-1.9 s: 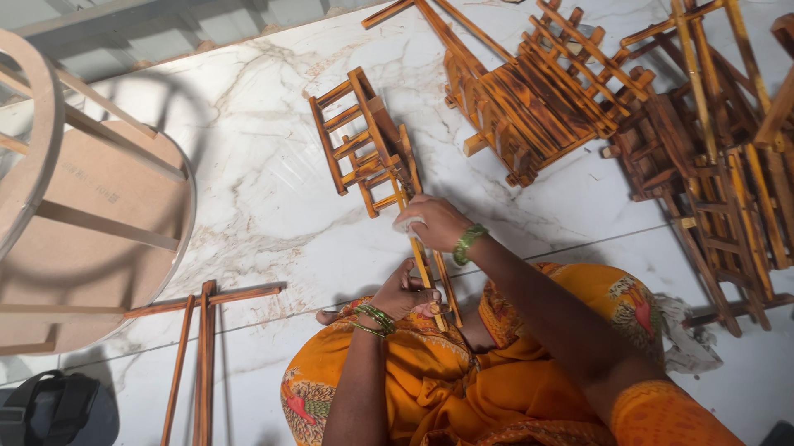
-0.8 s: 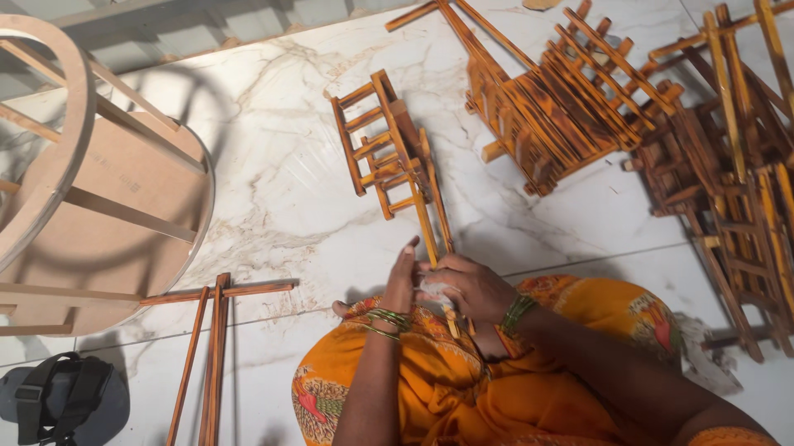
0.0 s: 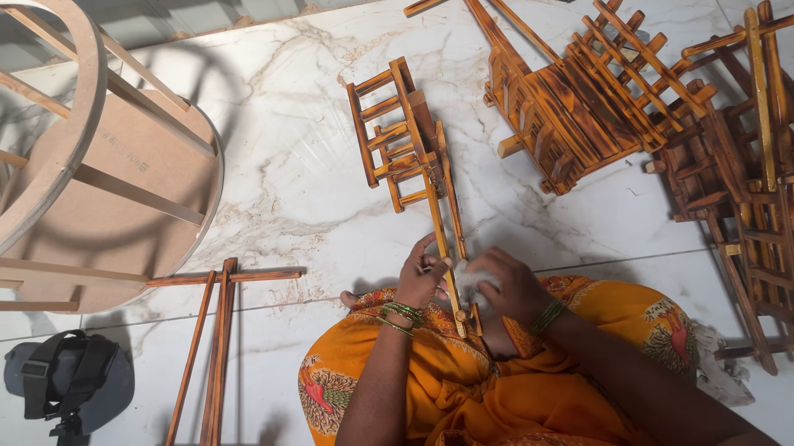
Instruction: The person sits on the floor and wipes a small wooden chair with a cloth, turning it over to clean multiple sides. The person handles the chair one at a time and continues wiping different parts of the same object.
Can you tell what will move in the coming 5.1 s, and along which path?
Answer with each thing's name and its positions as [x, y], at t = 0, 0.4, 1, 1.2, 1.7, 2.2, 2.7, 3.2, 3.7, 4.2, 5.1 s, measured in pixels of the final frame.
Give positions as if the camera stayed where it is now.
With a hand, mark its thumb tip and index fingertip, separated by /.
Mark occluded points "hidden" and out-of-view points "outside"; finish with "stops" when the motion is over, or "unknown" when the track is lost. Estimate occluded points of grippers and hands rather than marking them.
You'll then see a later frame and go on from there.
small varnished wooden cart with long shafts: [417, 154] [416, 153] [418, 155] [418, 154] [416, 146] [415, 155] [428, 165] [428, 148] [393, 181] [396, 199] [395, 195]
grey-white wiping cloth: [473, 279] [466, 271] [465, 262] [481, 311] [447, 172] [477, 307] [510, 282] [505, 275] [510, 283] [517, 292] [524, 277]
left hand: [450, 262]/[436, 235] [450, 265]/[436, 234] [451, 267]/[435, 235] [451, 267]/[429, 229] [450, 260]/[429, 220] [448, 267]/[428, 227] [485, 334]/[484, 311] [431, 269]/[450, 274] [455, 316]/[429, 282] [472, 321]/[459, 284] [475, 319]/[465, 300]
right hand: [480, 286]/[470, 275] [466, 278]/[457, 262] [471, 267]/[462, 251] [485, 317]/[472, 300] [447, 169]/[438, 156] [485, 310]/[469, 299] [511, 269]/[504, 254] [509, 269]/[502, 255] [516, 297]/[514, 276] [519, 321]/[504, 297] [516, 314]/[498, 294]

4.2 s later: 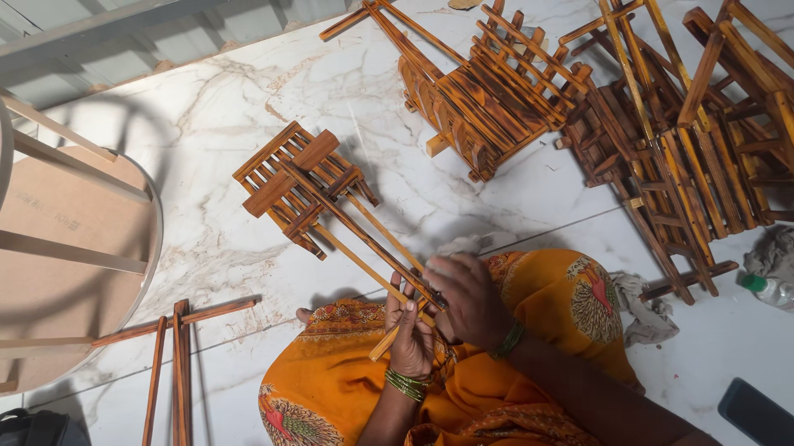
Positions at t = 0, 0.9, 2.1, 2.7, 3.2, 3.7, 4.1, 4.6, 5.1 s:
small varnished wooden cart with long shafts: [323, 201] [320, 198] [316, 195] [316, 195] [316, 178] [326, 177] stops
grey-white wiping cloth: [444, 264] [450, 250] [477, 224] [475, 230] [460, 235] [445, 264] [437, 266] [433, 264] [446, 253]
left hand: [412, 301]/[400, 271] [416, 300]/[406, 284] [414, 300]/[404, 285] [411, 294]/[371, 271] [412, 308]/[386, 261] [433, 297]/[440, 286] [421, 295]/[432, 282] [427, 293]/[438, 287] [429, 296]/[439, 277]
right hand: [451, 291]/[433, 270] [450, 286]/[429, 270] [475, 259]/[454, 245] [491, 243]/[472, 226] [466, 262]/[453, 253] [451, 299]/[431, 286] [443, 301]/[429, 284] [442, 298]/[426, 284] [455, 270]/[435, 258]

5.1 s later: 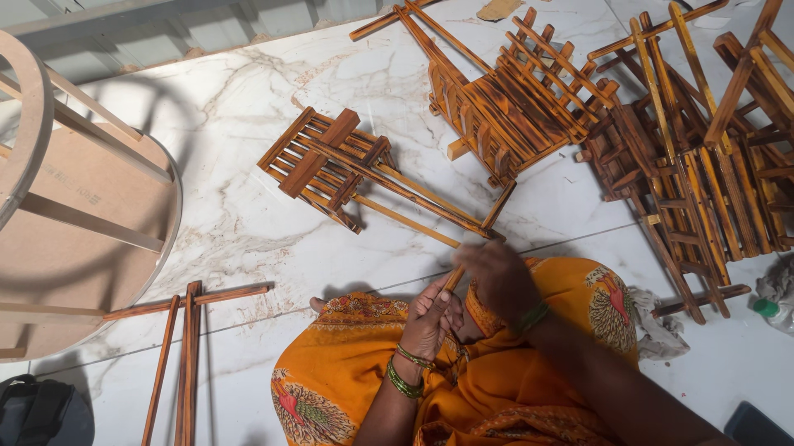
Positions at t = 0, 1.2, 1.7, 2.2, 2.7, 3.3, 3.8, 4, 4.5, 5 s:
small varnished wooden cart with long shafts: [355, 166] [325, 167] [338, 187] [361, 185] [353, 177] [379, 179] [383, 176] [386, 175] [386, 175] [378, 167]
grey-white wiping cloth: [469, 251] [475, 232] [483, 268] [420, 285] [377, 193] [434, 290] [441, 293] [435, 270] [414, 262] [393, 177]
left hand: [447, 293]/[457, 276] [344, 304]/[330, 286] [370, 307]/[350, 279] [395, 314]/[371, 281] [391, 302]/[366, 273] [410, 312]/[379, 274] [413, 309]/[382, 271] [414, 307]/[385, 268] [421, 305]/[385, 266] [420, 304]/[386, 267]
right hand: [476, 269]/[457, 256] [479, 217]/[456, 194] [475, 247]/[461, 255] [417, 291]/[412, 282] [376, 189]/[371, 184] [422, 293]/[417, 281] [433, 291]/[426, 284] [432, 271]/[427, 264] [424, 278]/[414, 277] [399, 180]/[392, 174]

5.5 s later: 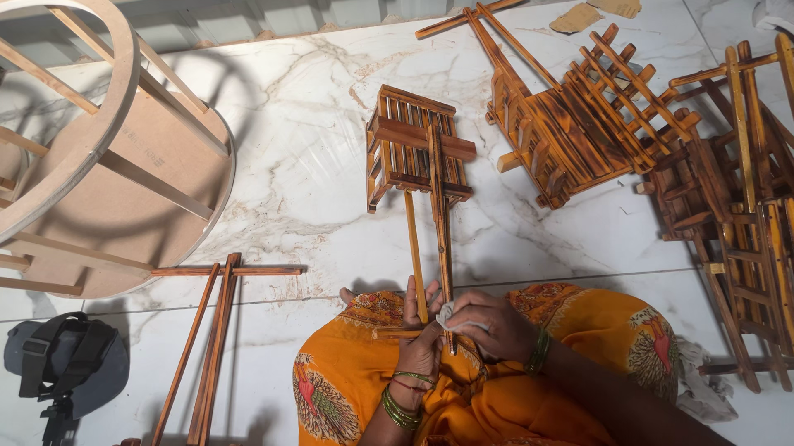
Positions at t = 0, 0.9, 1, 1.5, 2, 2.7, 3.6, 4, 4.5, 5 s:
small varnished wooden cart with long shafts: [429, 183] [429, 181] [428, 181] [427, 180] [405, 181] [410, 180] [414, 163] [409, 164] stops
grey-white wiping cloth: [450, 316] [451, 263] [453, 275] [445, 283] [470, 272] [491, 268] [505, 269] stops
left hand: [441, 326]/[413, 277] [441, 322]/[412, 276] [440, 322]/[411, 277] [438, 324]/[410, 275] [423, 316]/[403, 279] [424, 302]/[406, 273] [413, 275]/[405, 254] [407, 275]/[404, 258] stops
right hand: [458, 327]/[452, 322] [451, 269]/[445, 262] [452, 280]/[444, 273] [457, 287]/[449, 283] [467, 267]/[460, 252] [491, 260]/[480, 252] [458, 284]/[464, 277] [457, 293]/[461, 282] [457, 303]/[452, 280] [461, 283]/[457, 265]

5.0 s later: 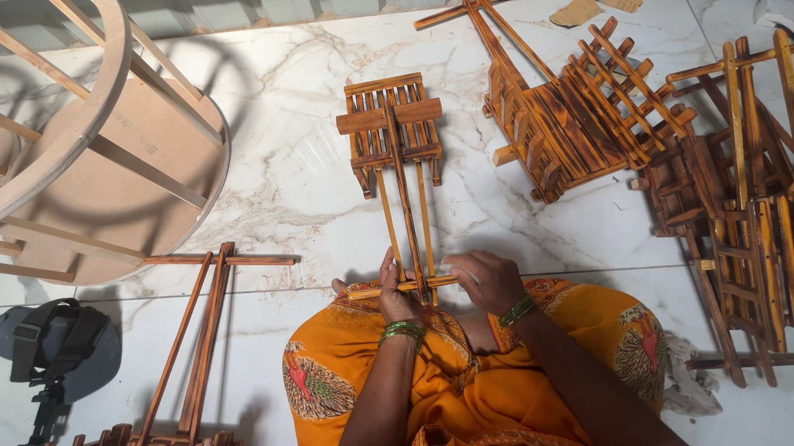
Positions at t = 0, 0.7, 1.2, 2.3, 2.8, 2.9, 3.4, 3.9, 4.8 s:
small varnished wooden cart with long shafts: [397, 155] [396, 155] [395, 155] [397, 156] [408, 163] [411, 164] [403, 158] [403, 150] [396, 150]
grey-white wiping cloth: [498, 262] [495, 257] [487, 258] [453, 291] [485, 259] [495, 259] [491, 286] [493, 278] [482, 266]
left hand: [390, 264]/[392, 248] [386, 265]/[393, 248] [386, 266]/[394, 249] [391, 265]/[400, 251] [390, 282]/[393, 281] [397, 283]/[400, 280] [400, 281]/[392, 274] [433, 286]/[422, 267] [413, 282]/[408, 272]
right hand: [449, 275]/[445, 257] [451, 291]/[440, 273] [448, 289]/[439, 272] [453, 278]/[445, 264] [484, 246]/[483, 240] [495, 240]/[493, 237] [501, 241]/[501, 230] [504, 243]/[499, 227] [491, 253]/[484, 236]

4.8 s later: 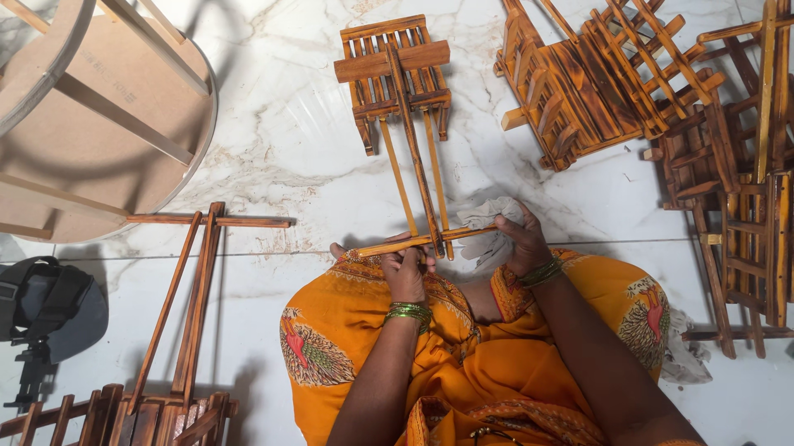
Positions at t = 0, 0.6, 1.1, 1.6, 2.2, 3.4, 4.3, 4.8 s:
small varnished wooden cart with long shafts: [403, 103] [406, 99] [417, 101] [415, 98] [419, 98] [420, 104] [414, 100] [407, 100]
grey-white wiping cloth: [489, 229] [490, 226] [400, 230] [400, 234] [403, 248] hidden [520, 259] [492, 248]
left hand: [416, 245]/[411, 235] [390, 239]/[394, 241] [378, 263]/[416, 242] [377, 261]/[420, 245] [382, 261]/[414, 245] [382, 257]/[405, 246] [408, 245]/[413, 247] [400, 241]/[407, 239]
right hand: [500, 217]/[493, 199] [490, 228]/[488, 211] [383, 235]/[404, 233] [390, 239]/[407, 233] [396, 254]/[399, 235] [399, 262]/[398, 239] [512, 250]/[514, 238] [484, 258]/[489, 243]

